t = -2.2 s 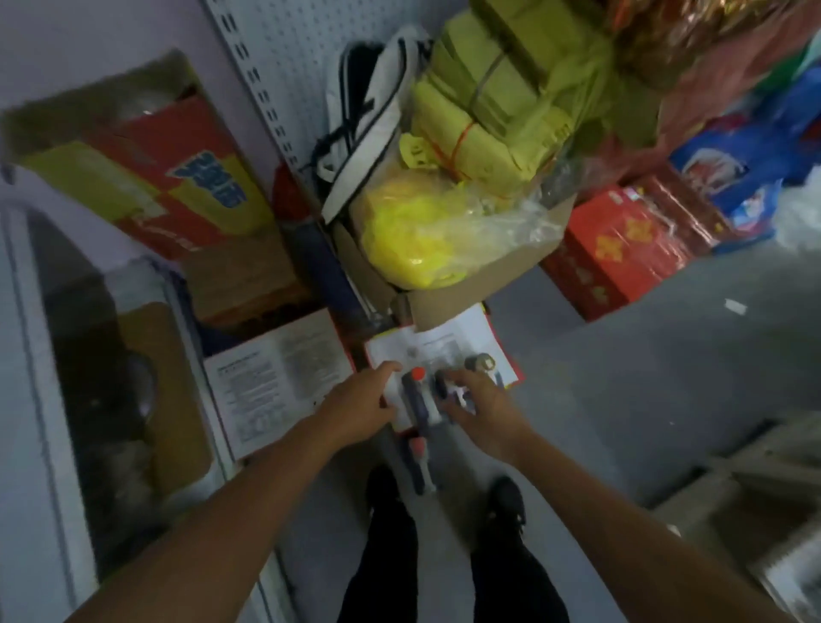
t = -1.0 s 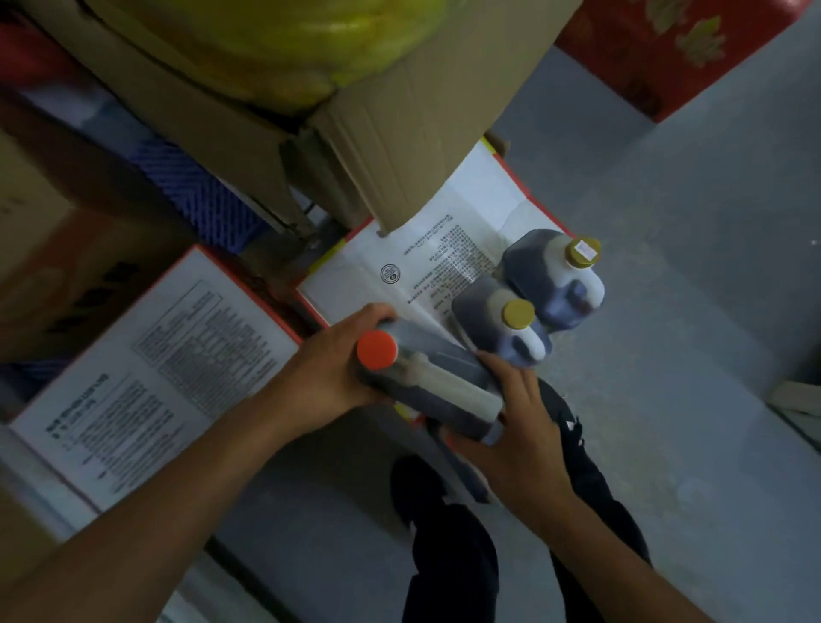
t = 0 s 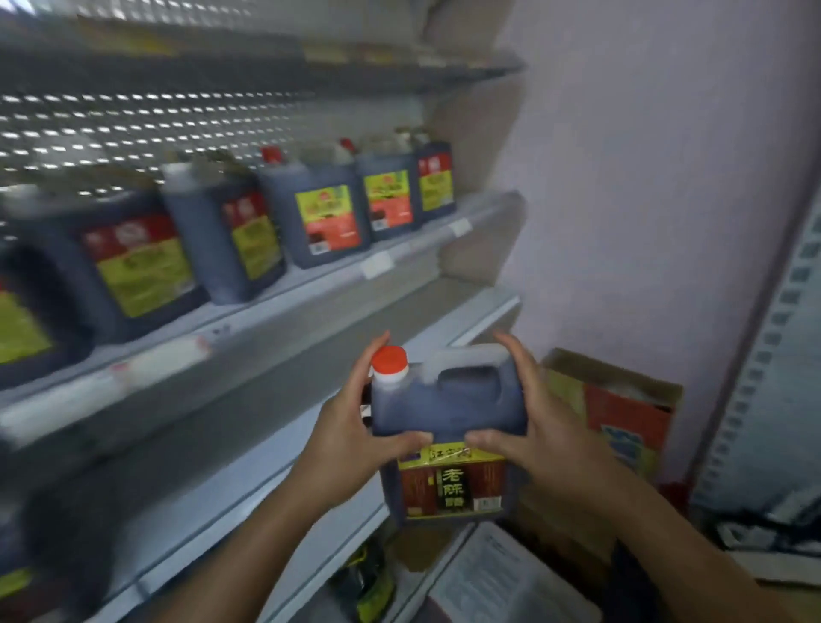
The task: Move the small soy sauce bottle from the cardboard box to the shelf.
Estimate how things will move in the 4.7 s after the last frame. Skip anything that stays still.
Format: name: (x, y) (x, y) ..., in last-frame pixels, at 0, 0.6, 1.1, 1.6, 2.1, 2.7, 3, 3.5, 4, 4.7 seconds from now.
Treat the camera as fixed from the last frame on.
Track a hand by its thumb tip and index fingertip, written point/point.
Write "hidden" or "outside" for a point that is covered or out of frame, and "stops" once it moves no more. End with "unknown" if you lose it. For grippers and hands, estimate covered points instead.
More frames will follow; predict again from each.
red-capped jug with brown label: (449, 434) (201, 498) (173, 488) (173, 477) (169, 477) (152, 488) stops
left hand: (426, 440)/(392, 336) (140, 516)/(67, 455) (128, 498)/(45, 461) (132, 491)/(61, 447) (127, 491)/(65, 446) (258, 513)/(248, 480) (513, 569)/(508, 530) outside outside outside
right hand: (470, 436)/(497, 332) (187, 487)/(174, 407) (166, 474)/(151, 406) (163, 456)/(146, 399) (158, 459)/(135, 399) (288, 509)/(282, 472) (546, 603)/(543, 570) outside outside outside

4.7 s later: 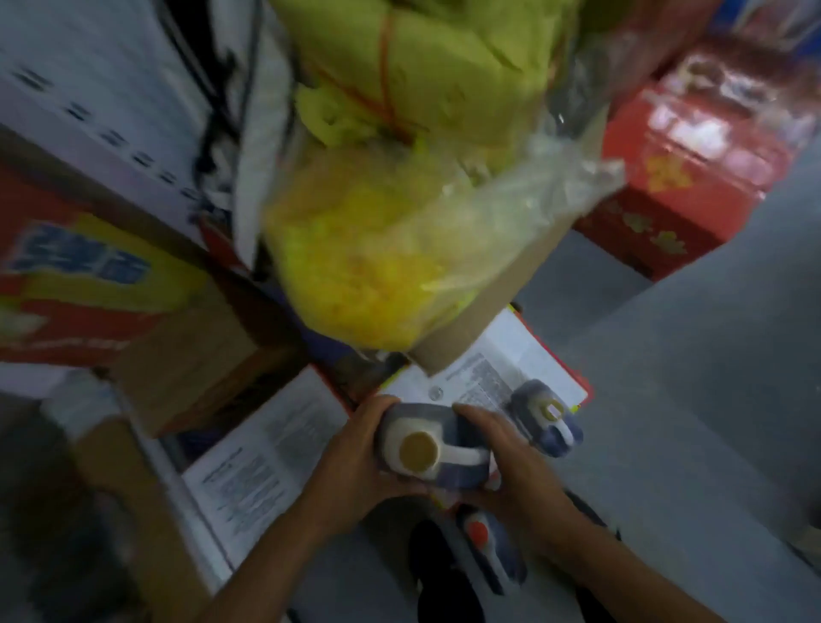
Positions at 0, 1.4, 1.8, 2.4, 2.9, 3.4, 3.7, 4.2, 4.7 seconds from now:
small bottle with stickered gold cap: (544, 417) (544, 417) (544, 417) (544, 417) (544, 417) (544, 417) (545, 416) (539, 413) (360, 388)

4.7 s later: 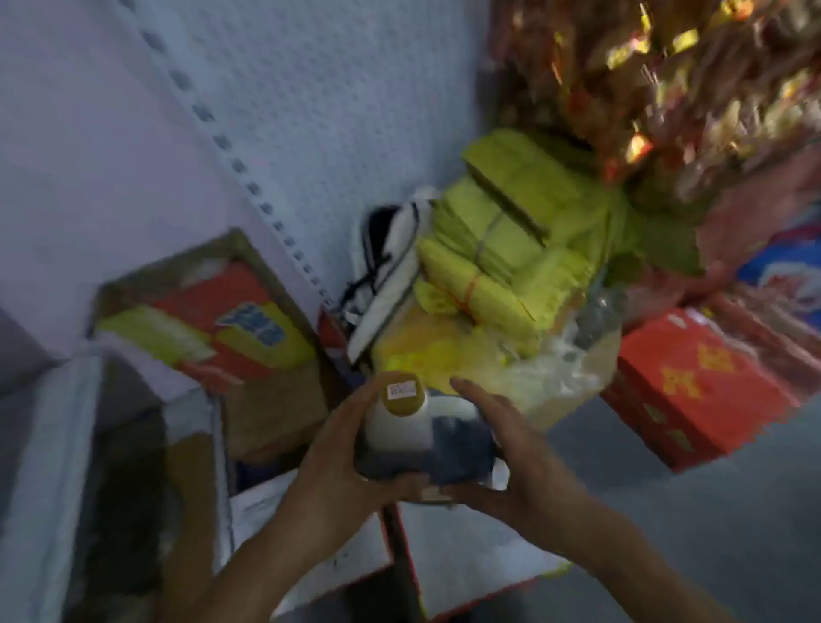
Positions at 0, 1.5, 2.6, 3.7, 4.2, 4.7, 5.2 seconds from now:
small bottle with stickered gold cap: (425, 439) outside outside stops
red-capped jug with dark green label: outside outside outside outside outside outside (150, 473)

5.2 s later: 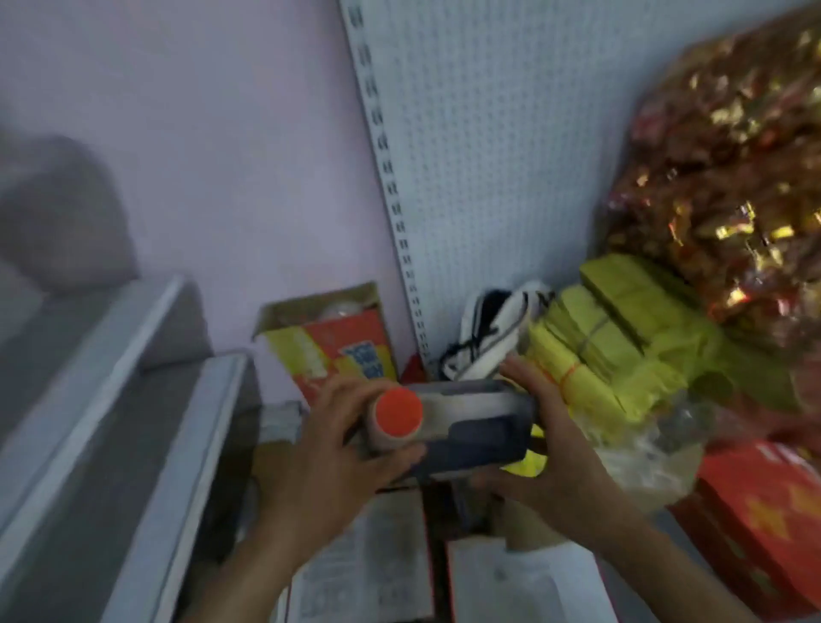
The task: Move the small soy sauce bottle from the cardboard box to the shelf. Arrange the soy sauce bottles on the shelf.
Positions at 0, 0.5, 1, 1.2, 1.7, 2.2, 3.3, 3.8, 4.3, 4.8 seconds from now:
red-capped jug with dark green label: (449, 430) outside outside outside outside outside outside outside hidden hidden
left hand: (426, 453)/(403, 398) outside outside outside outside outside outside outside unknown
right hand: (474, 480)/(502, 366) outside outside outside outside outside outside outside unknown

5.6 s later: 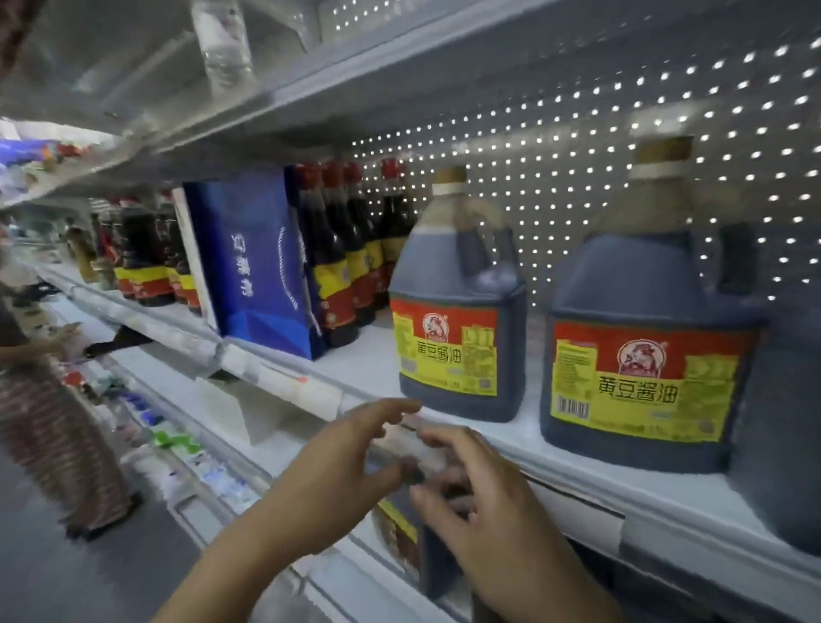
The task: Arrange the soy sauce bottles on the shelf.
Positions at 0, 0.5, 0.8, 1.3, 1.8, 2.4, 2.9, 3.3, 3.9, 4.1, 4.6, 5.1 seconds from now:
large gold-capped soy sauce bottle: (457, 315) (457, 315) (457, 315) (457, 315) (452, 316) (440, 314) (434, 311) stops
large gold-capped soy sauce bottle: (648, 331) (648, 331) (648, 331) (648, 331) (648, 331) (648, 331) (620, 339) (640, 341) (592, 342) (581, 339) stops
large gold-capped soy sauce bottle: (785, 411) (785, 411) (785, 411) (785, 411) (785, 411) (785, 411) (785, 411) (785, 411) (785, 411) (785, 411) outside outside
left hand: (414, 459)/(424, 405) (375, 403)/(404, 341) (371, 390)/(398, 319) (372, 317)/(386, 241) (399, 315)/(401, 226) (388, 318)/(389, 228) (520, 303)/(542, 197) (610, 338)/(624, 188) (546, 332)/(570, 202) (570, 294)/(605, 201) outside outside
right hand: (414, 477)/(412, 427) (418, 432)/(435, 384) (432, 424)/(438, 377) (439, 321)/(472, 257) (445, 319)/(487, 221) (427, 319)/(478, 226) (626, 337)/(698, 229) (621, 317)/(747, 183) (561, 319)/(689, 183) (654, 316)/(749, 208) outside outside

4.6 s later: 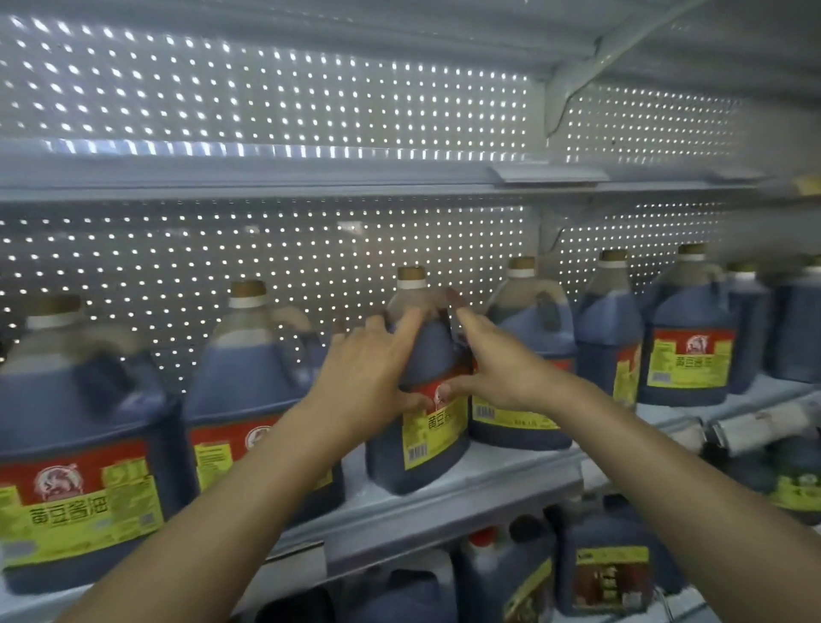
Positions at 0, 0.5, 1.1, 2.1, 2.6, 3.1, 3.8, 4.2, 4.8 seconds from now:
large gold-capped soy sauce bottle: (417, 396) (403, 393) (392, 398) stops
large gold-capped soy sauce bottle: (608, 340) (608, 340) (608, 340) (608, 340) (608, 340) (616, 351) (603, 355) stops
left hand: (434, 398)/(420, 309) (393, 405)/(401, 306) (407, 374)/(410, 306) (522, 365)/(523, 276) (566, 330)/(566, 281) (629, 362)/(619, 275) (596, 366)/(608, 277) (682, 329)/(689, 272) (671, 337)/(697, 264)
right hand: (437, 394)/(444, 326) (410, 403)/(432, 292) (462, 386)/(474, 316) (533, 370)/(534, 287) (596, 345)/(589, 292) (632, 359)/(624, 276) (613, 370)/(630, 272) (699, 331)/(700, 279) (710, 339)/(741, 261)

